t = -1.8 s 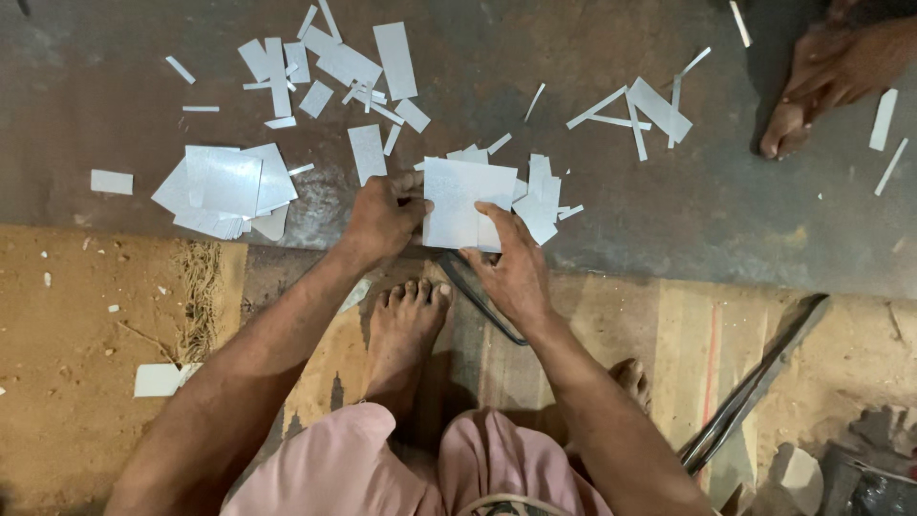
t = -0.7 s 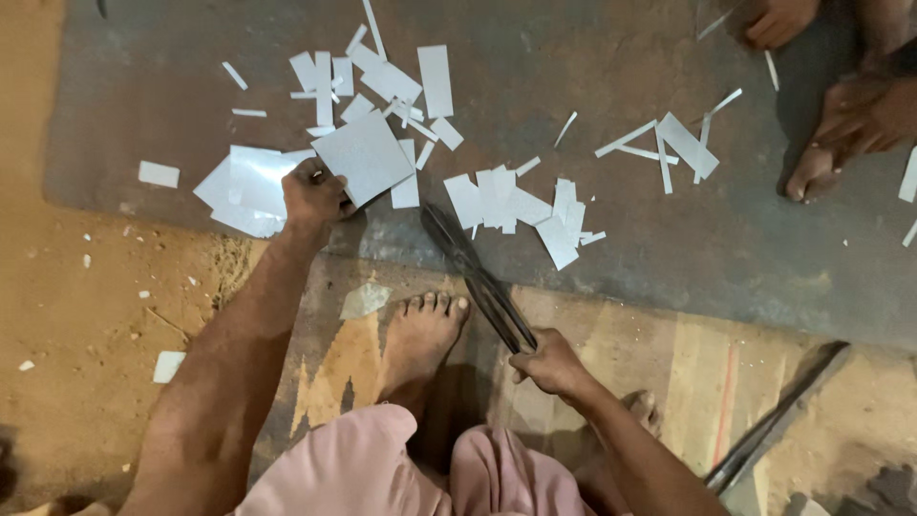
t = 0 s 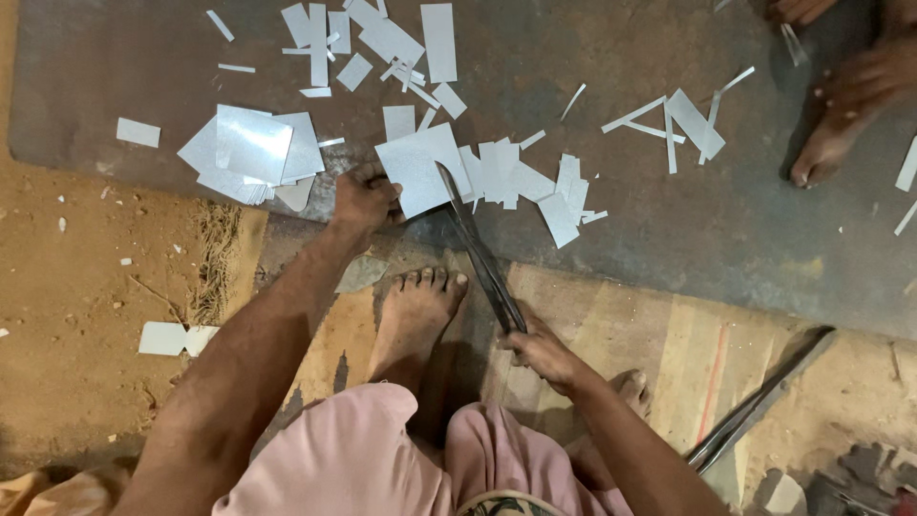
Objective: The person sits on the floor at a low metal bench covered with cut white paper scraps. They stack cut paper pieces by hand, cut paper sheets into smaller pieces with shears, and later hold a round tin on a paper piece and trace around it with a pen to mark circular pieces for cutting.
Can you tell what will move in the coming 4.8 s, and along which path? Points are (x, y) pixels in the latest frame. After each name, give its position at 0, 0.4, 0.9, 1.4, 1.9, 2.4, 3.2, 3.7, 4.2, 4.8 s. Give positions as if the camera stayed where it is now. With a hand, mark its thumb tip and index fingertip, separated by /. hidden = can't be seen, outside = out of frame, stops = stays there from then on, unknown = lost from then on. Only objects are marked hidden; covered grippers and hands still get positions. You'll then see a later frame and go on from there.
square silvery-white sheet: (423, 169) (425, 173) (436, 185) (437, 199) (401, 159) (436, 204) (436, 208) (438, 220) (438, 221) (284, 140)
black shears with curved handles: (480, 254) (475, 247) (482, 245) (482, 244) (496, 273) (492, 263) (488, 261) (488, 259) (487, 260) (539, 243)
left hand: (400, 185)/(400, 175) (404, 187)/(404, 176) (413, 198)/(413, 189) (420, 205)/(420, 195) (374, 145)/(392, 128) (423, 183)/(440, 173) (426, 188)/(440, 177) (428, 200)/(440, 192) (430, 199)/(442, 193) (288, 153)/(203, 101)
right hand: (503, 339)/(501, 309) (499, 320)/(502, 317) (493, 319)/(495, 316) (497, 319)/(495, 320) (519, 359)/(510, 331) (518, 347)/(504, 328) (502, 339)/(502, 338) (503, 330)/(505, 326) (501, 328)/(505, 328) (560, 292)/(565, 283)

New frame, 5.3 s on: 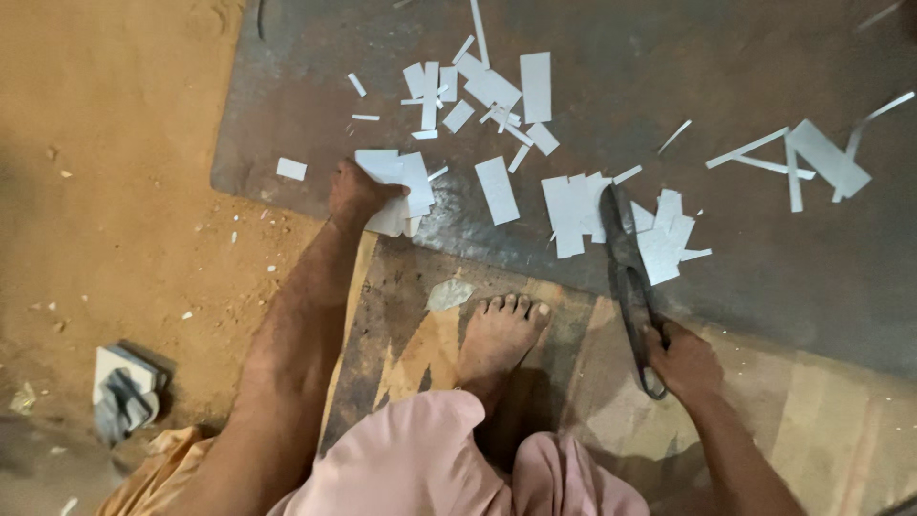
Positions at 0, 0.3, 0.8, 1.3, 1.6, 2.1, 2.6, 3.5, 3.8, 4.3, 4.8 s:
stack of square silvery-white sheets: (393, 188) (397, 186) (402, 181) (513, 201) (516, 237) (514, 266) (528, 269) (531, 266) (546, 263) (580, 233) (556, 238)
rounded triangular template: (407, 217) (407, 217) (407, 217) (407, 217) (407, 217) (407, 217) (407, 217) (407, 217) (407, 217) (410, 202) (501, 249)
left hand: (409, 191)/(348, 161) (410, 192)/(354, 166) (413, 186)/(367, 150) (522, 203)/(512, 175) (536, 194)/(546, 208) (535, 208)/(570, 231) (536, 204)/(584, 245) (549, 218)/(571, 246) (559, 237)/(542, 224) (417, 213)/(407, 172) (480, 234)/(480, 222)
right hand: (649, 331)/(656, 328) (653, 335)/(657, 327) (648, 330)/(658, 337) (538, 261)/(550, 242) (502, 300)/(544, 222) (515, 311)/(562, 209) (519, 314)/(561, 218) (518, 305)/(588, 212) (536, 286)/(562, 260) (603, 252)/(611, 230) (565, 264)/(560, 251)

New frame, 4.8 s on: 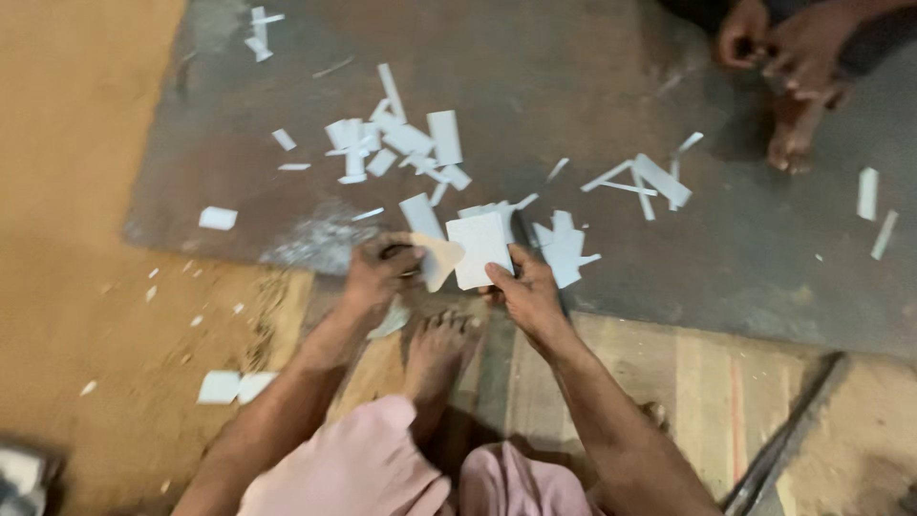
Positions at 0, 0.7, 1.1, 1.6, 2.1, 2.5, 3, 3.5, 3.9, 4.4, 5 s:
stack of square silvery-white sheets: (480, 249) (193, 362) (118, 446) (146, 425) stops
rounded triangular template: (437, 259) (173, 373) (108, 447) (143, 418) stops
stack of rectangular silvery-white pieces: hidden hidden hidden hidden hidden hidden hidden hidden hidden outside (230, 257)
bunch of grey metal templates: outside outside outside (6, 498) (19, 491) (16, 491) (8, 488) (3, 484) outside outside hidden
left hand: (416, 251)/(415, 243) (155, 376)/(172, 367) (98, 440)/(90, 438) outside outside outside outside (11, 510)/outside outside (226, 363)/(217, 349) (186, 193)/(219, 168)
right hand: (490, 265)/(485, 257) (313, 363)/(313, 340) (444, 293)/(445, 285) (431, 247)/(436, 240) (396, 229)/(403, 225) (390, 225)/(399, 220) (411, 234)/(418, 232) (409, 236)/(415, 236) (416, 240)/(422, 238) (442, 235)/(444, 232) (228, 343)/(228, 231)

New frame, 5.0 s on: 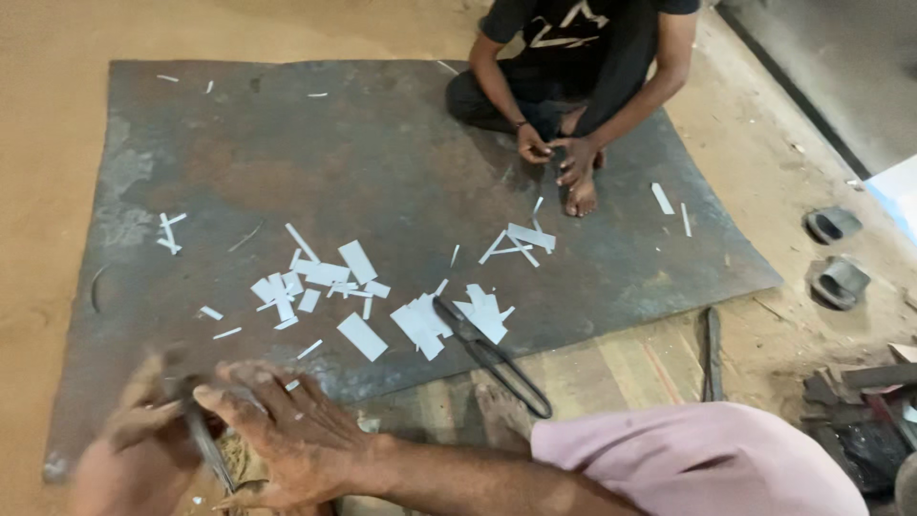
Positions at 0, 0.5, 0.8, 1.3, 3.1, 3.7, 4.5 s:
stack of rectangular silvery-white pieces: (203, 434) (244, 424) (223, 454) (228, 468) outside stops
left hand: (146, 387)/(174, 354) (205, 384)/(256, 379) (208, 406)/(234, 402) (267, 412)/(255, 406) outside (297, 508)/(286, 481) outside/(59, 498)
right hand: (234, 513)/(214, 396) (265, 509)/(219, 409) (228, 514)/(188, 446) outside/(176, 466) (347, 300)/(348, 314) (396, 242)/(386, 252) (510, 334)/(514, 326)

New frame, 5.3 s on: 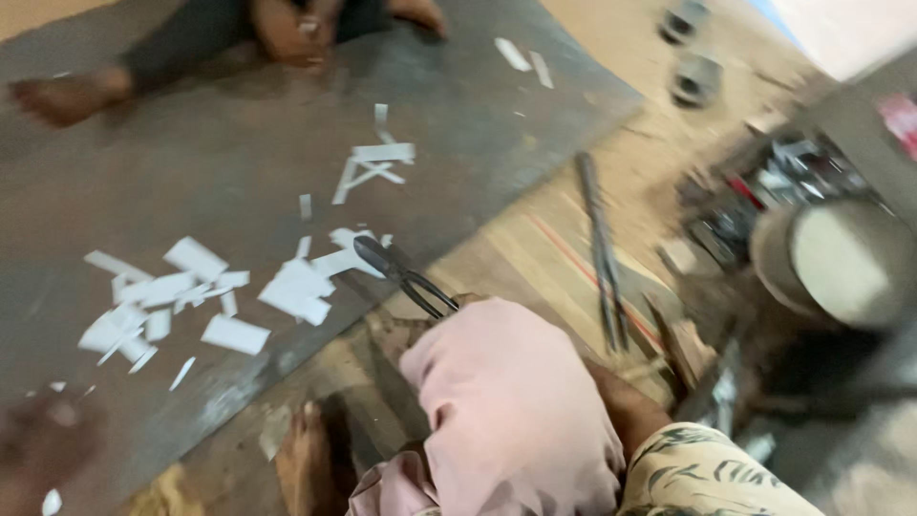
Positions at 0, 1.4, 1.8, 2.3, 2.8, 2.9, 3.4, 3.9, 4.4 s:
black shears with curved handles: (407, 280) (666, 291) (666, 291) (592, 295) (550, 296) stops
long iron shears: hidden (696, 407) (696, 407) (696, 407) (696, 407) (696, 407) (696, 407) (690, 376) (667, 355)
wooden mallet: hidden (720, 350) (720, 350) (720, 350) (720, 350) (720, 350) (698, 337) (649, 339) (649, 339)
slim wooden-handled hammer: hidden (711, 333) (711, 333) (711, 333) (711, 333) (711, 333) (708, 302) (679, 351) (679, 351)
flat metal strips: hidden (739, 402) (739, 402) (739, 402) (746, 396) (751, 388) (768, 365) (768, 365) (743, 361)
left hand: (93, 409)/(114, 369) (769, 503)/outside (739, 476)/(766, 496) (703, 434)/(773, 441) (755, 441)/(822, 444) (760, 439)/(833, 443) (774, 380)/(729, 361) (778, 353)/(735, 347) (779, 368)/(738, 358)
right hand: (481, 342)/(493, 334) (746, 476)/(770, 476) (746, 451)/(768, 457) (574, 357)/(582, 346) (712, 423)/(724, 418) (715, 419)/(732, 410) (649, 312)/(665, 313) (668, 368)/(693, 372) (698, 397)/(725, 406)

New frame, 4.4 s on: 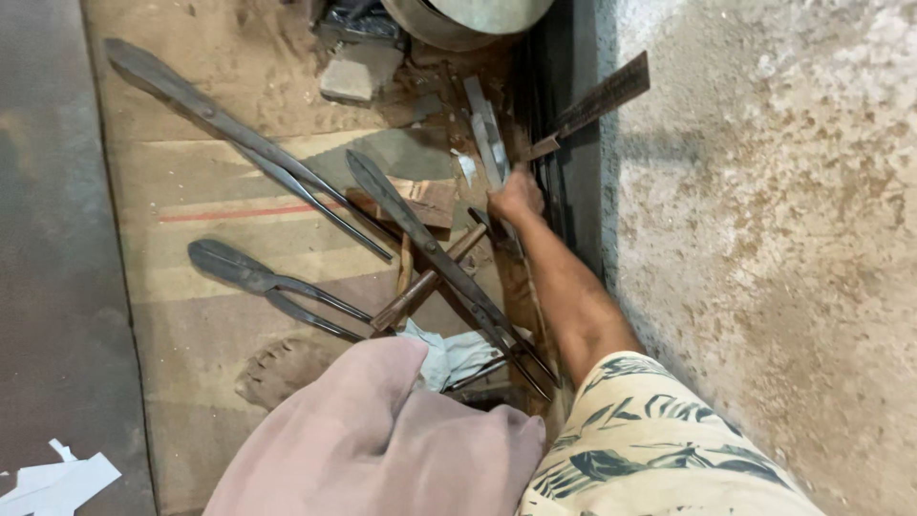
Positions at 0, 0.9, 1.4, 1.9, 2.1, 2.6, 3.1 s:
wooden mallet: (415, 222) (415, 222) (415, 222) (415, 222) (395, 201) (408, 236) (408, 236)
flat metal strips: (489, 143) (471, 123) (489, 147) (503, 166) stops
left hand: (475, 423)/(439, 400) (445, 405)/(404, 390) outside outside outside/(326, 492) outside outside
right hand: (490, 193)/(513, 173) (476, 110)/(477, 112) (315, 168)/(314, 161) (372, 273)/(372, 266) (365, 184)/(364, 138) (343, 270)/(336, 233) (493, 359)/(494, 356)

